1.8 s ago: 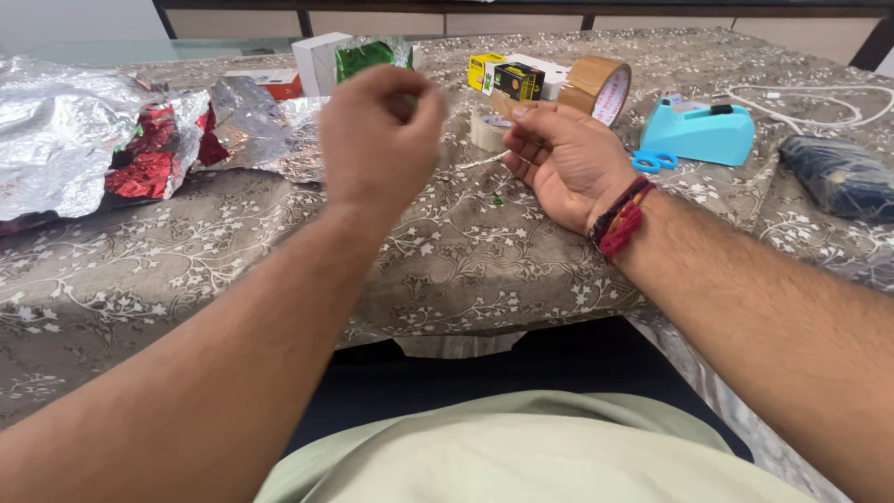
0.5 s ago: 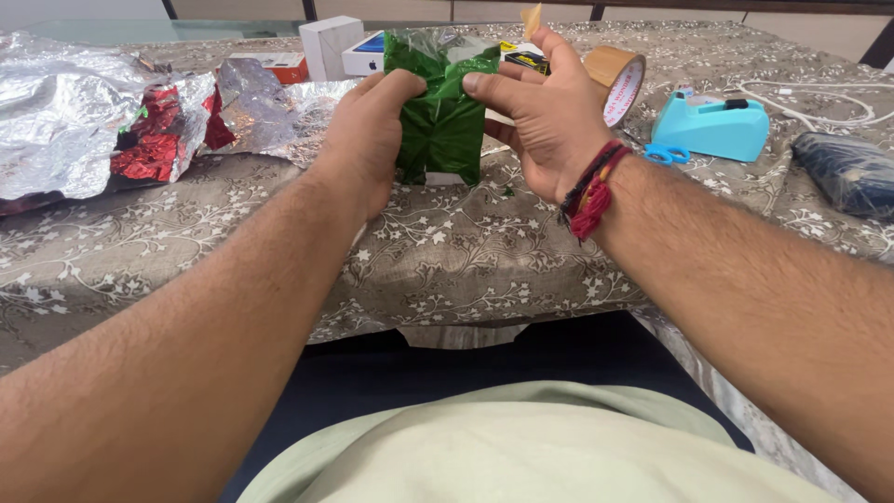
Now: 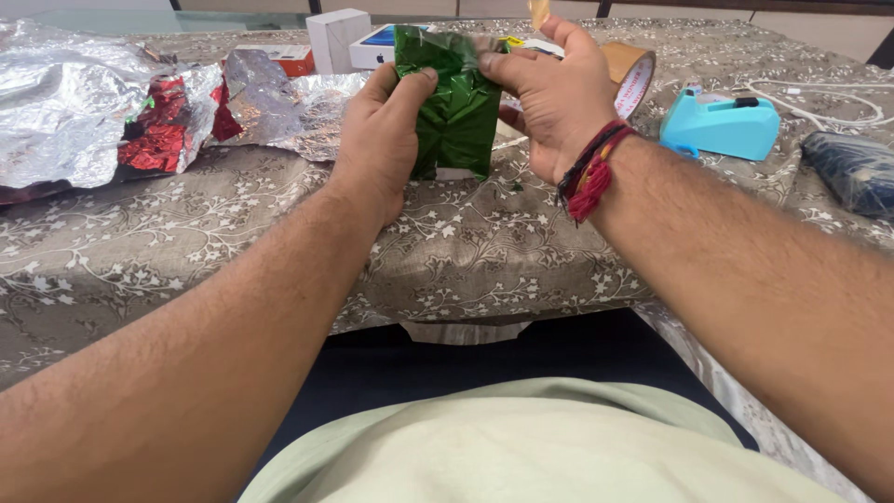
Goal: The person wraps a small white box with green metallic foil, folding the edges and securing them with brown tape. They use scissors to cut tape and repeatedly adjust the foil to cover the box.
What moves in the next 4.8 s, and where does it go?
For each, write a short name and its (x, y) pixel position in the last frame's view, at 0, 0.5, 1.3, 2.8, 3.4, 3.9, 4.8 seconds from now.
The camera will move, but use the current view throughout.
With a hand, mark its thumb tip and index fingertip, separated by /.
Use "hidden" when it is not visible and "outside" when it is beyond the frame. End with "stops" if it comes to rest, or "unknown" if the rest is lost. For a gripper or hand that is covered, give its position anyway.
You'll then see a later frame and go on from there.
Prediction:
piece of brown tape: (538, 13) hidden hidden (468, 55) (469, 59) (475, 56) (485, 49)
left hand: (427, 72)/(436, 66) (427, 73)/(438, 68) (441, 74)/(442, 66) (429, 72)/(443, 81) (437, 77)/(425, 53) (438, 76)/(423, 65) (404, 96)/(406, 53)
right hand: (487, 61)/(539, 18) (497, 50)/(502, 19) (468, 71)/(503, 17) (484, 40)/(482, 62) (486, 24)/(485, 61) outside/(500, 27) (500, 38)/(505, 42)

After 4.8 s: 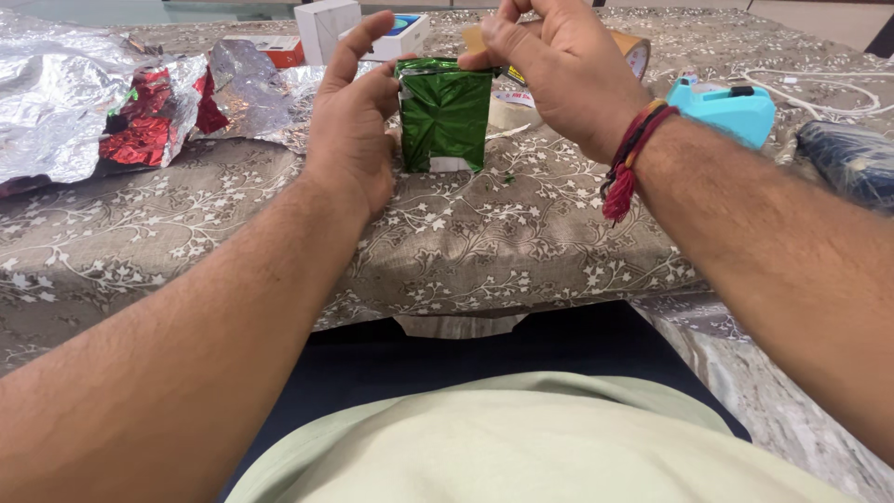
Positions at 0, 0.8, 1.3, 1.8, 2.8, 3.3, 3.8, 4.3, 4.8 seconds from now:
piece of brown tape: (475, 39) (451, 71) (458, 67) (465, 55) (481, 36) (433, 15) (434, 23) (440, 23) (443, 21)
left hand: (394, 88)/(395, 44) (422, 91)/(405, 71) (400, 94)/(395, 63) (390, 73)/(382, 40) (400, 65)/(403, 57) (408, 61)/(399, 45) (399, 63)/(397, 47) (399, 51)/(409, 59) (385, 76)/(387, 73)
right hand: (490, 27)/(495, 32) (485, 66)/(466, 52) (492, 72)/(471, 57) (493, 73)/(471, 58) (452, 36)/(444, 43) (435, 59)/(433, 45) (453, 50)/(449, 53) (439, 53)/(449, 38) (441, 67)/(449, 58)

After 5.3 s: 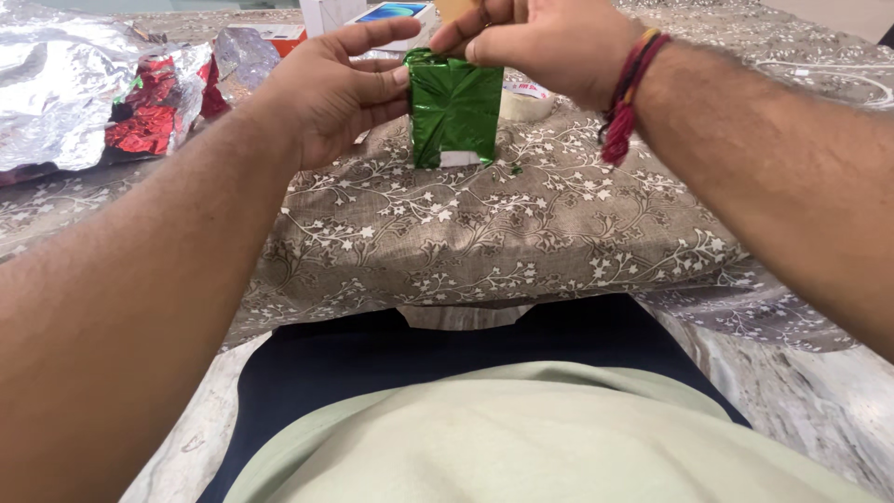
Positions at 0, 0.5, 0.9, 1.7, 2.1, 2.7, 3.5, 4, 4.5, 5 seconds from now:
small box wrapped in green foil: (455, 110) (483, 112) (477, 121) (474, 113) (466, 101) (467, 104) (467, 104) (468, 105) (470, 113) (473, 96)
piece of brown tape: (453, 8) (494, 10) (529, 13) (532, 30) (515, 18) (494, 32) (488, 41) (490, 42) (492, 44) (479, 49)
left hand: (409, 74)/(414, 36) (481, 83)/(479, 63) (495, 75)/(468, 60) (487, 90)/(469, 57) (467, 86)/(455, 51) (473, 91)/(464, 58) (473, 88)/(462, 57) (472, 89)/(458, 55) (490, 92)/(454, 53) (456, 91)/(454, 3)
right hand: (474, 69)/(447, 46) (520, 68)/(497, 11) (571, 35)/(545, 43) (557, 34)/(558, 56) (534, 8)/(525, 31) (512, 13)/(519, 35) (492, 37)/(513, 38) (477, 39)/(500, 46) (524, 29)/(525, 55) (492, 82)/(519, 10)

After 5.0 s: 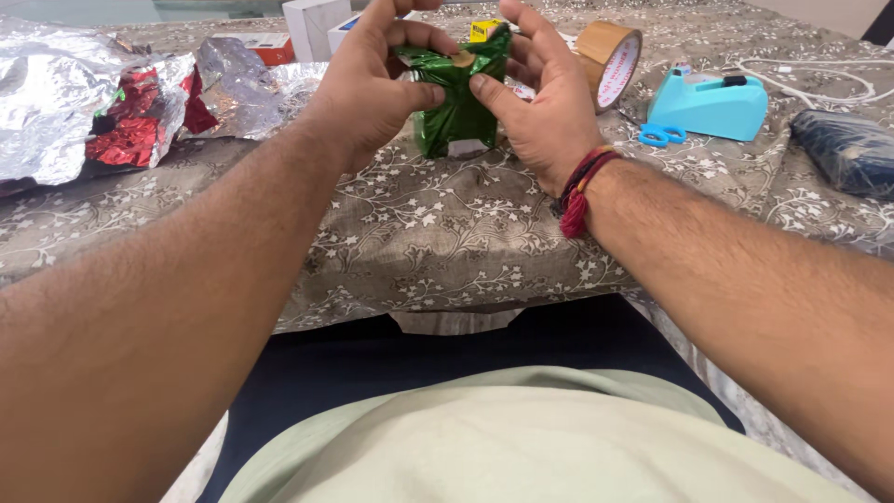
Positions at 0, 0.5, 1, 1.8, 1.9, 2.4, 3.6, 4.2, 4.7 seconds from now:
small box wrapped in green foil: (458, 103) (459, 114) (466, 117) (467, 111) (465, 105) (462, 102) (465, 107) (478, 115) (475, 121)
left hand: (441, 99)/(436, 13) (466, 60)/(469, 52) (469, 88)/(461, 51) (470, 80)/(450, 19) (462, 83)/(430, 6) (401, 37)/(407, 47) (459, 86)/(450, 30) (454, 53)/(465, 74) (472, 49)/(470, 49)
right hand: (476, 89)/(501, 19) (465, 83)/(495, 53) (482, 78)/(495, 52) (482, 75)/(498, 42) (492, 86)/(505, 26) (487, 102)/(498, 27) (468, 52)/(470, 45) (498, 44)/(499, 47) (498, 85)/(487, 57)

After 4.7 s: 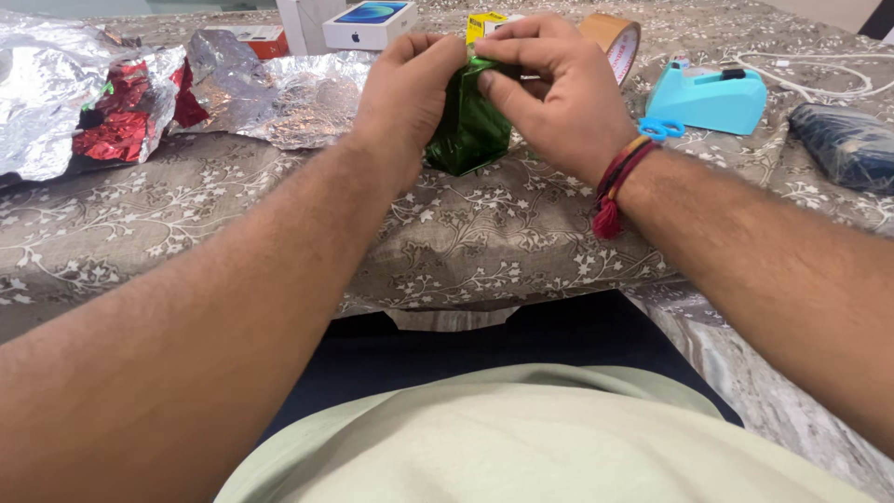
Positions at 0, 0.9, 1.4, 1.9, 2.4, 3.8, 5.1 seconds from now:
small box wrapped in green foil: (468, 119) (474, 115) (479, 118) (475, 121) (468, 112) (462, 96) (460, 100)
left hand: (463, 46)/(461, 45) (431, 36)/(454, 34) (442, 65)/(454, 38) (458, 64)/(464, 42) (463, 50)/(450, 40) (455, 34)/(452, 53) (460, 35)/(452, 51)
right hand: (490, 82)/(479, 53) (487, 51)/(493, 45) (472, 52)/(470, 42) (507, 78)/(503, 54) (484, 117)/(492, 33) (471, 113)/(492, 58) (471, 109)/(496, 58)

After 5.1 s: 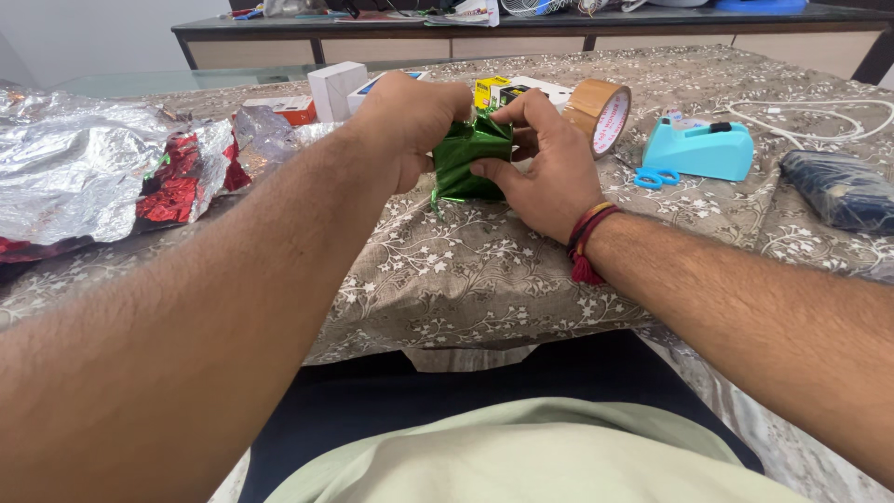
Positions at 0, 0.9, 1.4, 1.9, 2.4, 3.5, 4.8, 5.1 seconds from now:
left hand: (466, 103)/(459, 116) (442, 121)/(442, 122) (453, 102)/(441, 117) (456, 103)/(448, 109) (465, 102)/(440, 116) (453, 104)/(441, 104) (435, 106)/(428, 95) (434, 83)/(431, 92)
right hand: (478, 165)/(498, 122) (476, 146)/(493, 121) (480, 134)/(490, 122) stops

